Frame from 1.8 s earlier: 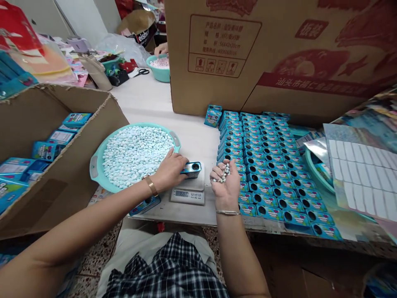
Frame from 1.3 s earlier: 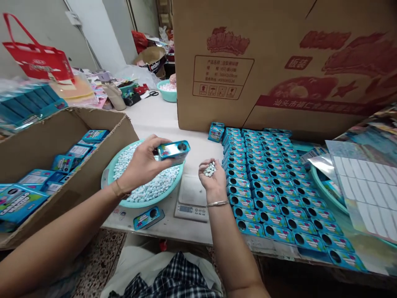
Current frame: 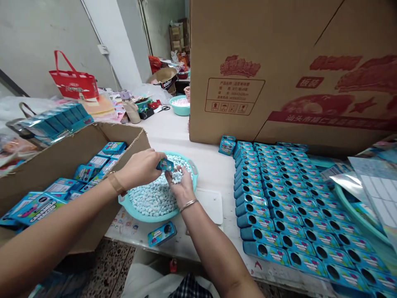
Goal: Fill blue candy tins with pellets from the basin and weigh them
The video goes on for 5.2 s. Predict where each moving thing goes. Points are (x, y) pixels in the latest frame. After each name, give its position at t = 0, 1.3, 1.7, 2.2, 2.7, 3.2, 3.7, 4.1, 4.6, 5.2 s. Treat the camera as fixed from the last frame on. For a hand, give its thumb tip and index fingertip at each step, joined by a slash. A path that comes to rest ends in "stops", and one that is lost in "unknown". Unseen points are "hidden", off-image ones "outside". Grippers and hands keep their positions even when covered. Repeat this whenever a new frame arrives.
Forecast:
blue candy tin: (164, 166) (211, 207) stops
handful of pale pellets: (176, 175) (274, 206) (267, 210) (247, 208) (259, 206) (255, 202) (254, 205) (241, 201) (231, 195) (233, 196)
left hand: (162, 170)/(165, 165) (224, 188)/(220, 186) (221, 197)/(221, 194) (237, 176)/(236, 169) (198, 159)/(197, 156) (195, 165)/(197, 165) (223, 185)/(224, 189) (220, 205)/(229, 198) (226, 200)/(223, 183) (223, 199)/(230, 192)
right hand: (183, 167)/(180, 168) (278, 190)/(275, 195) (271, 196)/(270, 199) (249, 192)/(251, 195) (262, 192)/(258, 196) (258, 190)/(255, 191) (261, 191)/(258, 194) (250, 184)/(245, 189) (241, 181)/(234, 185) (243, 182)/(239, 186)

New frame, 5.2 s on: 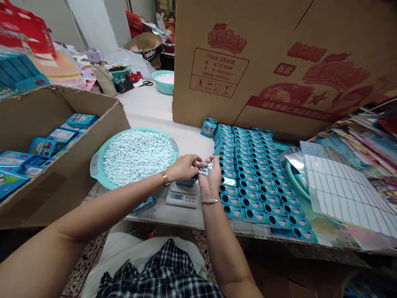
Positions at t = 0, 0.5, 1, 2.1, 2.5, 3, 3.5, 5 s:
blue candy tin: (187, 181) (187, 181) (187, 181) (190, 175) (203, 162) (198, 168) (189, 175) (207, 131)
handful of pale pellets: (207, 167) (208, 166) (207, 166) (215, 172) (214, 171) (219, 174) (229, 176) (249, 179)
left hand: (197, 170)/(204, 164) (198, 171)/(205, 164) (201, 170)/(204, 164) (185, 178)/(186, 174) (199, 165)/(197, 163) (196, 172)/(194, 167) (189, 168)/(188, 144) (210, 126)/(207, 127)
right hand: (217, 155)/(213, 158) (217, 154)/(212, 157) (216, 154)/(212, 157) (224, 160)/(221, 164) (222, 165)/(220, 165) (227, 166)/(226, 167) (236, 168)/(236, 168) (253, 170)/(255, 172)

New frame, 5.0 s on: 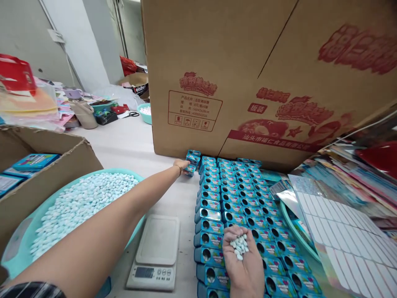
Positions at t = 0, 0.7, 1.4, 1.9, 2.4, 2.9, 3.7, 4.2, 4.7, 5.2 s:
blue candy tin: (104, 289) (104, 289) (104, 289) (104, 289) (104, 289) (104, 289) (148, 261) (160, 239) (160, 239) (164, 238)
blue candy tin: (193, 159) (193, 159) (170, 166) (184, 172) (187, 170) (190, 168) stops
handful of pale pellets: (239, 246) (240, 237) (239, 237) (245, 249) (245, 248) (227, 249) (203, 265) (199, 237) (191, 225) (180, 227)
left hand: (193, 162)/(190, 162) (192, 155)/(193, 157) (180, 158)/(179, 155) (182, 165)/(181, 167) unknown
right hand: (243, 230)/(246, 233) (244, 222)/(247, 226) (242, 221)/(245, 225) (247, 231)/(250, 235) (249, 231)/(252, 235) (228, 234)/(233, 233) (207, 243)/(210, 248) (205, 217)/(202, 223) (198, 206)/(193, 213) (192, 206)/(184, 214)

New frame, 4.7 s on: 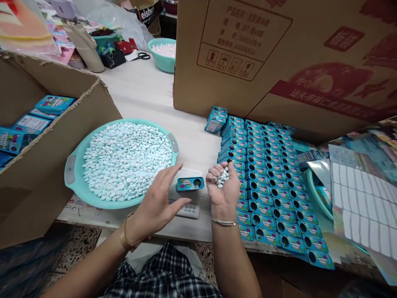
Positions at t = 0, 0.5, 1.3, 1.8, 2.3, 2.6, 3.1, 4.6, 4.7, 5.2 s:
handful of pale pellets: (222, 177) (214, 177) (212, 178) (256, 186) (233, 178) (217, 177) (224, 175) (216, 175) (214, 176) (244, 179)
left hand: (188, 197)/(184, 165) (200, 190)/(200, 176) (198, 190)/(199, 178) (162, 176)/(160, 154) (191, 191)/(196, 172) (195, 189)/(199, 172) (193, 195)/(196, 173) (187, 196)/(188, 171) (187, 196)/(189, 170) (185, 191)/(186, 166)
right hand: (230, 162)/(226, 167) (227, 160)/(219, 167) (225, 160)/(218, 167) (262, 172)/(263, 180) (241, 161)/(235, 171) (230, 158)/(220, 168) (233, 159)/(226, 169) (227, 161)/(216, 169) (224, 160)/(214, 169) (243, 166)/(248, 177)

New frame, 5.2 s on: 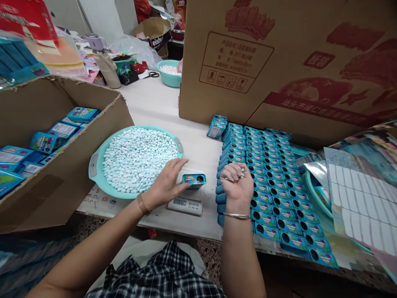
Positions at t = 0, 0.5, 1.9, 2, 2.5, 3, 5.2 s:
blue candy tin: (194, 180) (196, 179) (196, 179) (195, 179) (195, 179) (198, 179) (210, 138)
handful of pale pellets: (241, 173) (248, 183) (236, 180) (239, 181) (242, 185) (230, 176) hidden
left hand: (190, 183)/(191, 161) (195, 185)/(198, 167) (193, 184)/(197, 171) (194, 183)/(196, 163) (185, 179)/(187, 157) (205, 183)/(209, 169) (165, 101)/(167, 112)
right hand: (240, 162)/(244, 171) (250, 171)/(252, 178) (242, 169)/(239, 176) (243, 170)/(241, 177) (246, 173)/(245, 178) (235, 163)/(233, 169) unknown

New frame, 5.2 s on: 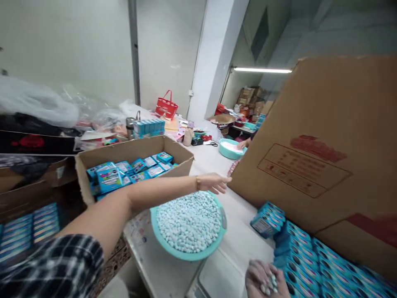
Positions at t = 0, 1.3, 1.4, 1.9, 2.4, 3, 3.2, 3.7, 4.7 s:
blue candy tin: hidden (79, 171) (78, 164) (117, 175) (174, 214) (127, 224) (156, 204) (178, 201) (182, 194)
pair of blue candy tins: hidden (137, 191) (138, 189) (159, 175) (195, 217) (131, 208) (161, 196) (181, 198) (186, 191)
left hand: (233, 178)/(227, 183) (78, 173)/(88, 166) (77, 169)/(86, 160) (115, 177)/(122, 174) (174, 222)/(169, 198) (138, 230)/(132, 202) (151, 214)/(158, 190) (167, 209)/(179, 197) (183, 204)/(183, 182)

